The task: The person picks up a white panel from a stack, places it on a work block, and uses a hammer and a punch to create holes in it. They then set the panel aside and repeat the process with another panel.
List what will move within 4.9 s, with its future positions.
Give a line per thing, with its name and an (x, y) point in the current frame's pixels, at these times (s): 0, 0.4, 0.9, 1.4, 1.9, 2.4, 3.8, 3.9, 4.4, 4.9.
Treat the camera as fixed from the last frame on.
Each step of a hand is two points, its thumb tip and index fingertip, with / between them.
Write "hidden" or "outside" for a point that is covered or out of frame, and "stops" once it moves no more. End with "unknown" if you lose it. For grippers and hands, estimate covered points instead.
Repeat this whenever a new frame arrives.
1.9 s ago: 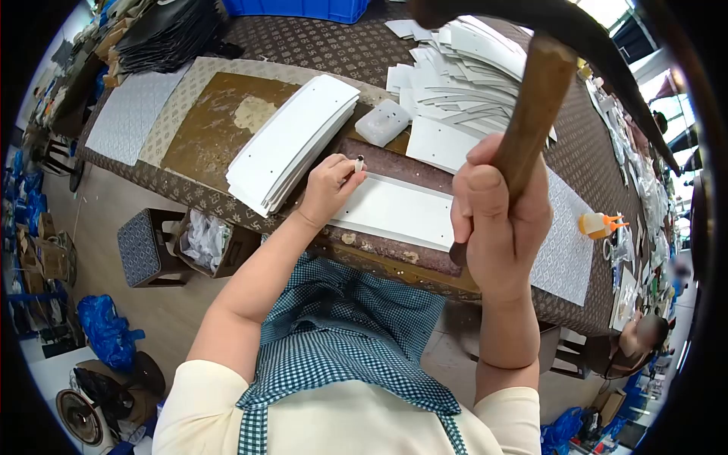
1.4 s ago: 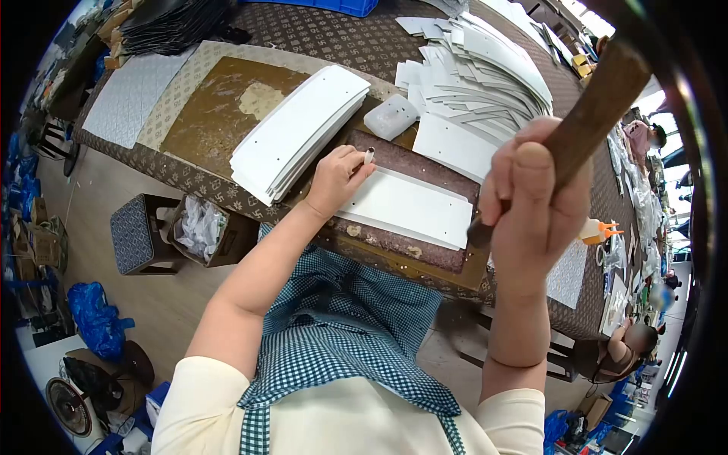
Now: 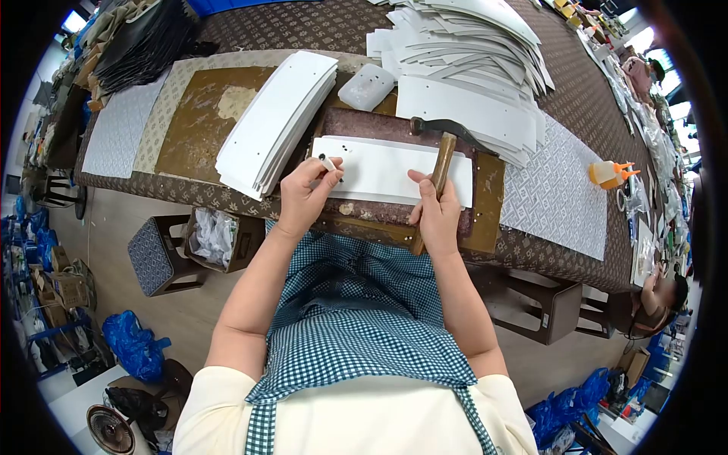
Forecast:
wooden-handled hammer: (440, 167) (408, 171) (391, 172) (400, 180) (486, 189) (485, 190) (493, 192) stops
small white-wrapped hole punch: (330, 166) (339, 169) (343, 169) (341, 172) (335, 173) (320, 151) (379, 162) stops
left hand: (339, 173)/(337, 161) (346, 177)/(345, 169) (346, 176)/(344, 169) (356, 175)/(348, 179) (340, 176)/(343, 173) (334, 153)/(328, 159) (391, 168)/(388, 168) stops
right hand: (427, 179)/(420, 180) (399, 197)/(404, 194) (404, 206)/(422, 203) (409, 217)/(427, 210) (473, 192)/(466, 193) (473, 194)/(466, 194) (480, 196)/(473, 196) (480, 196)/(474, 196) (480, 196)/(473, 197) (474, 195)/(471, 196)

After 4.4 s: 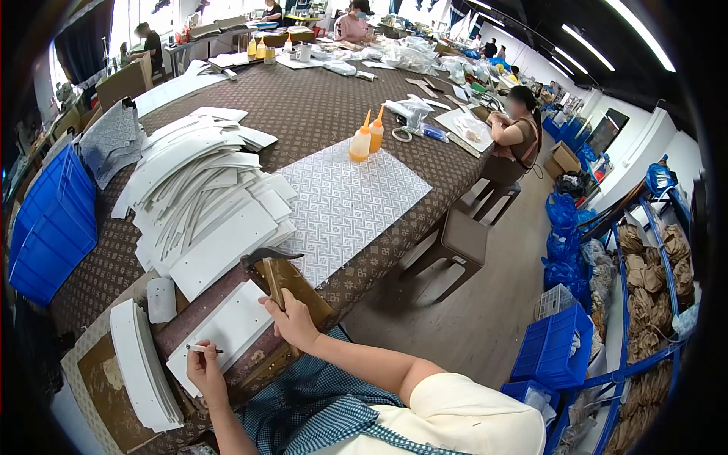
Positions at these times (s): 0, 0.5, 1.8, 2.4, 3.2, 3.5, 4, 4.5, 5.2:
wooden-handled hammer: (275, 287) (274, 287) (275, 286) (275, 288) (274, 286) (274, 287) (275, 284) (276, 286) (244, 257)
small white-wrapped hole punch: (201, 348) (201, 348) (201, 349) (202, 348) (201, 348) (201, 348) (199, 339) (220, 294) (230, 290)
left hand: (209, 345)/(210, 344) (209, 345)/(210, 345) (209, 345)/(210, 345) (209, 345)/(210, 344) (209, 345)/(209, 345) (209, 345)/(209, 344) (207, 339)/(205, 335) (227, 294)/(226, 291) (237, 296)/(232, 293)
right hand: (268, 302)/(269, 303) (265, 305)/(269, 304) (267, 305)/(268, 302) (267, 305)/(268, 303) (267, 304)/(268, 303) (267, 304)/(268, 303) (268, 303)/(270, 302) (268, 303)/(267, 300) (246, 289)/(251, 282)

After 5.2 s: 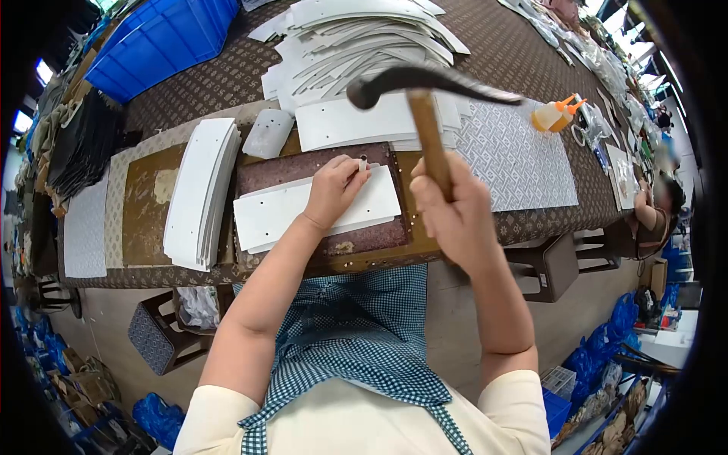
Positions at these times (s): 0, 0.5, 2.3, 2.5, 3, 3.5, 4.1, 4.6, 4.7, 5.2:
wooden-handled hammer: (431, 146) (465, 115) (421, 196) (422, 196) (489, 191) (488, 193) (410, 200) stops
small white-wrapped hole punch: (363, 165) (365, 165) (361, 194) (365, 197) (373, 196) (372, 198) (360, 206) (254, 206) (225, 221) (215, 146)
thin bunch of white panels: (316, 209) (316, 209) (316, 209) (316, 209) (316, 209) (316, 209) (316, 209) (316, 209) (317, 206) (300, 210)
left hand: (366, 175)/(362, 170) (368, 175)/(364, 170) (368, 205)/(367, 201) (371, 208)/(370, 201) (373, 207)/(371, 201) (373, 209)/(368, 205) (368, 209)/(367, 205) (258, 208)/(263, 203) (235, 216)/(232, 205) (226, 228)/(229, 218)
right hand: (412, 182)/(420, 177) (441, 163)/(452, 167) (405, 207)/(405, 211) (406, 207)/(403, 212) (447, 236)/(457, 227) (451, 245)/(462, 240) (395, 210)/(394, 217) (400, 211)/(397, 205) stops

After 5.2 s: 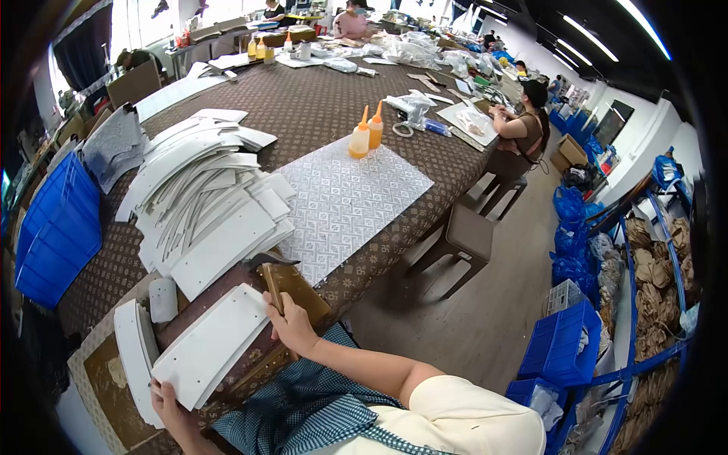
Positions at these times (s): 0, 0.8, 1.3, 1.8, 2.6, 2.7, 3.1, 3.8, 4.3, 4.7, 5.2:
wooden-handled hammer: (274, 291) (276, 291) (274, 290) (274, 292) (257, 317) (239, 320) (232, 319) (229, 326) (172, 339) (129, 302) (223, 328)
small white-wrapped hole punch: (130, 325) (87, 224) (95, 306) (116, 375) (180, 359) (167, 355) (169, 355) (171, 346) stops
thin bunch of white panels: (212, 345) (168, 166) stops
thin bunch of white panels: (132, 355) (136, 353) (138, 352) (122, 351) (223, 337) stops
left hand: (167, 379)/(167, 373) (92, 213)/(98, 210) (149, 367)/(118, 359) (128, 368)/(109, 362) (185, 351)/(177, 340) (171, 355)/(167, 343) (175, 354)/(171, 352) (176, 346)/(172, 341) stops
right hand: (267, 307)/(268, 298) (268, 309)/(267, 301) (267, 308)/(266, 302) (267, 306)/(268, 304) (256, 336)/(255, 334) (239, 338)/(240, 337) (230, 336)/(233, 336) (230, 343)/(234, 344) (185, 349)/(193, 339) (148, 346)/(155, 336) (221, 340)/(227, 343)

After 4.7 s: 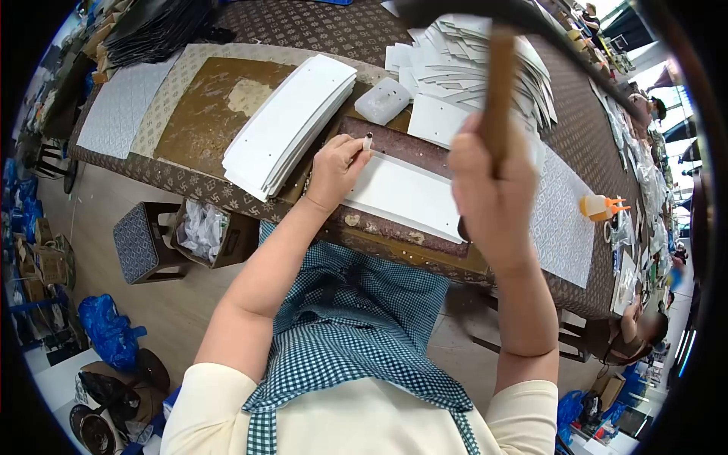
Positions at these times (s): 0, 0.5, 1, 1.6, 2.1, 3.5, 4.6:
wooden-handled hammer: (497, 102) (434, 196) (437, 196) (423, 184) (433, 172) (491, 225) (518, 219)
small white-wrapped hole punch: (367, 143) (366, 143) (341, 170) (352, 177) (352, 178) (452, 174) (465, 187)
left hand: (368, 153)/(368, 144) (370, 152)/(369, 145) (350, 173)/(348, 165) (358, 186)/(358, 179) (358, 186)/(356, 181) (455, 184)/(455, 178) (465, 194)/(464, 188)
right hand: (450, 151)/(458, 152) (424, 202)/(416, 206) (425, 203)/(417, 209) (416, 212)/(421, 213) (433, 212)/(447, 211) (478, 229)/(472, 233) (516, 237)/(524, 241)

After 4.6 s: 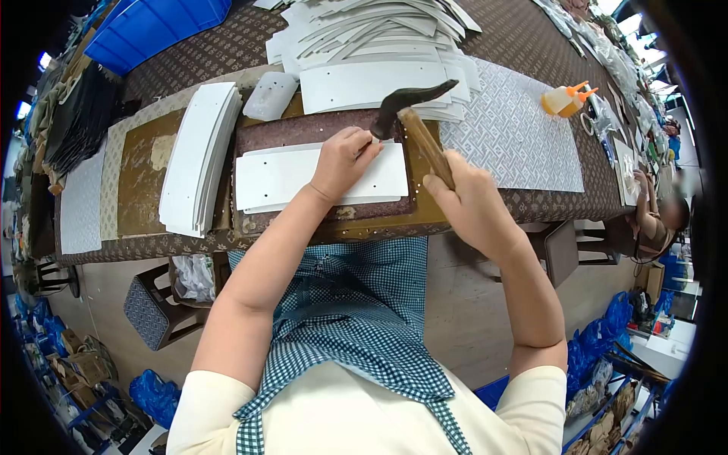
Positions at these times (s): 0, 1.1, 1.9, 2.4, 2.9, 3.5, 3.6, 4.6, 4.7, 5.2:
wooden-handled hammer: (428, 150) (431, 171) (429, 172) (429, 171) (428, 192) (450, 197) (459, 184) (432, 165) stops
small white-wrapped hole punch: (375, 140) (350, 126) (369, 170) (374, 174) (379, 176) (380, 173) (381, 173) (221, 195) (209, 205) (176, 80)
thin bunch of white panels: (320, 176) (320, 176) (320, 176) (320, 176) (320, 176) (320, 176) (320, 176) (318, 177) (312, 184) (329, 27)
left hand: (378, 147)/(375, 141) (363, 137)/(358, 136) (377, 180)/(376, 174) (378, 184)/(382, 177) (379, 183)/(381, 177) (380, 183)/(375, 179) (379, 182)/(379, 176) (239, 191)/(229, 182) (235, 200)/(227, 184) (204, 63)/(211, 52)
right hand: (434, 173)/(449, 173) (416, 180)/(411, 185) (414, 181)/(410, 186) (413, 181)/(410, 188) (441, 222)/(456, 216) (439, 223)/(447, 223) (443, 204)/(440, 210) (414, 171)/(409, 170) stops

